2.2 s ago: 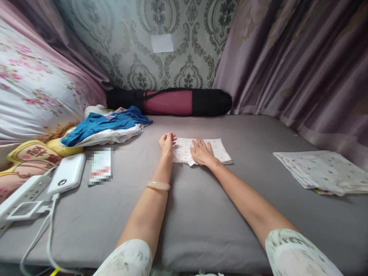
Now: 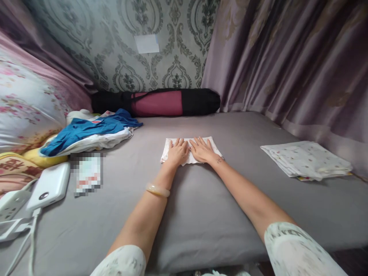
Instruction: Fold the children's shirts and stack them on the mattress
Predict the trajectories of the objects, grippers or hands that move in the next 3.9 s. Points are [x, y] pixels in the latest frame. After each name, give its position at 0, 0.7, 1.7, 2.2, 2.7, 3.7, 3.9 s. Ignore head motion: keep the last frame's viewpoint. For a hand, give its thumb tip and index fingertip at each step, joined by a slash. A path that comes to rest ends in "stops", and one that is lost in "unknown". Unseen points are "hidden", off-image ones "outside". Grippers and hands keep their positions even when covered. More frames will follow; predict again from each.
folded white patterned child's garment: [190, 151] [190, 151] [191, 151] [219, 148] [313, 146] [323, 155] [313, 156]
left hand: [189, 149]/[189, 143] [183, 146]/[178, 141] [173, 146]/[165, 147] [197, 134]/[190, 135] [274, 139]/[268, 139] [286, 155]/[277, 149] [284, 157]/[272, 150]
right hand: [192, 147]/[191, 141] [198, 144]/[201, 139] unknown

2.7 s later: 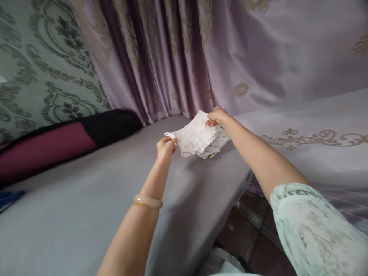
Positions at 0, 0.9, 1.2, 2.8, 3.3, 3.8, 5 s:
folded white patterned child's garment: [195, 135] [209, 133] [208, 135] [163, 158] stops
left hand: [177, 139]/[174, 140] [196, 144]/[192, 140] [196, 145]/[190, 142] [185, 156]/[186, 152] [158, 170]/[160, 166] [92, 201]/[96, 200] unknown

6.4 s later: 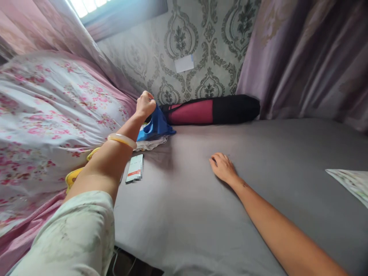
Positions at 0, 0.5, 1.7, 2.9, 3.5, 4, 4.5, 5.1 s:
blue Pepsi T-shirt: [155, 126] [193, 131] [224, 142] [223, 145] [220, 123] [228, 129] [228, 129] [211, 141]
left hand: [155, 101]/[154, 98] [197, 94]/[198, 91] [199, 114]/[200, 108] [178, 77]/[173, 81] [188, 75]/[184, 78] [196, 69]/[192, 78] [187, 74]/[189, 78] [125, 38]/[131, 41]
right hand: [211, 160]/[210, 159] [222, 145]/[219, 145] [258, 113]/[253, 117] [291, 63]/[285, 72] [276, 59]/[272, 67] [278, 65]/[271, 72] [287, 55]/[276, 65] outside/[327, 9]

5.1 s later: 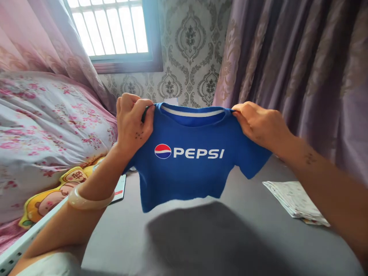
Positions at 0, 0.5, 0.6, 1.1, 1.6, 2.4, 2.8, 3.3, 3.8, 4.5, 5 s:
blue Pepsi T-shirt: [190, 159] [192, 194] [192, 192] [194, 194] [195, 185] stops
left hand: [154, 109]/[154, 107] [173, 152]/[173, 154] [174, 156]/[175, 158] [178, 157]/[177, 158] [179, 156]/[179, 158] [179, 157]/[175, 162] [169, 162]/[165, 165] [164, 164]/[159, 165] [162, 163]/[161, 163] [182, 159]/[182, 159] [180, 159]/[182, 158]
right hand: [234, 114]/[228, 111] [210, 152]/[210, 153] [208, 157]/[209, 157] [208, 160]/[209, 160] [207, 158]/[207, 159] [207, 157]/[210, 163] [219, 166]/[220, 167] [221, 165]/[225, 167] [224, 163]/[226, 163] [201, 160]/[203, 158] [206, 158]/[203, 158]

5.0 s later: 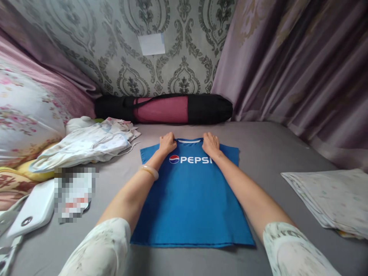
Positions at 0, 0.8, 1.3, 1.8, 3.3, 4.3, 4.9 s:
left hand: [172, 142]/[174, 139] [180, 154]/[175, 146] [211, 226]/[212, 209] [138, 234]/[133, 217] [125, 241]/[140, 225] [127, 219]/[131, 217] [145, 163]/[145, 163]
right hand: [207, 140]/[203, 139] [206, 152]/[207, 145] [233, 194]/[227, 193] [248, 245]/[241, 233] [258, 237]/[237, 219] [251, 243]/[253, 246] [205, 192]/[210, 175]

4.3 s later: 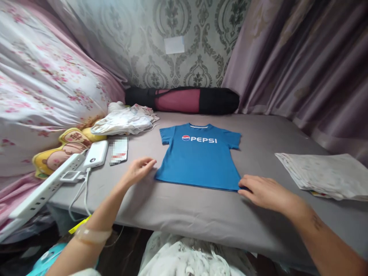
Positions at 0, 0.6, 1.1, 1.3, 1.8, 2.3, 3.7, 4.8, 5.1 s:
left hand: [156, 162]/[157, 165] [164, 138]/[164, 138] [184, 152]/[185, 146] [185, 160]/[184, 151] [178, 164]/[177, 153] [204, 178]/[206, 163] [238, 144]/[238, 142] [206, 129]/[205, 130] [208, 134]/[206, 127]
right hand: [240, 189]/[241, 191] [210, 159]/[214, 150] [209, 159]/[214, 150] [209, 160]/[215, 151] [221, 171]/[228, 161] [217, 179]/[218, 166] [231, 173]/[234, 165] [226, 184]/[216, 163] [225, 183]/[214, 169]

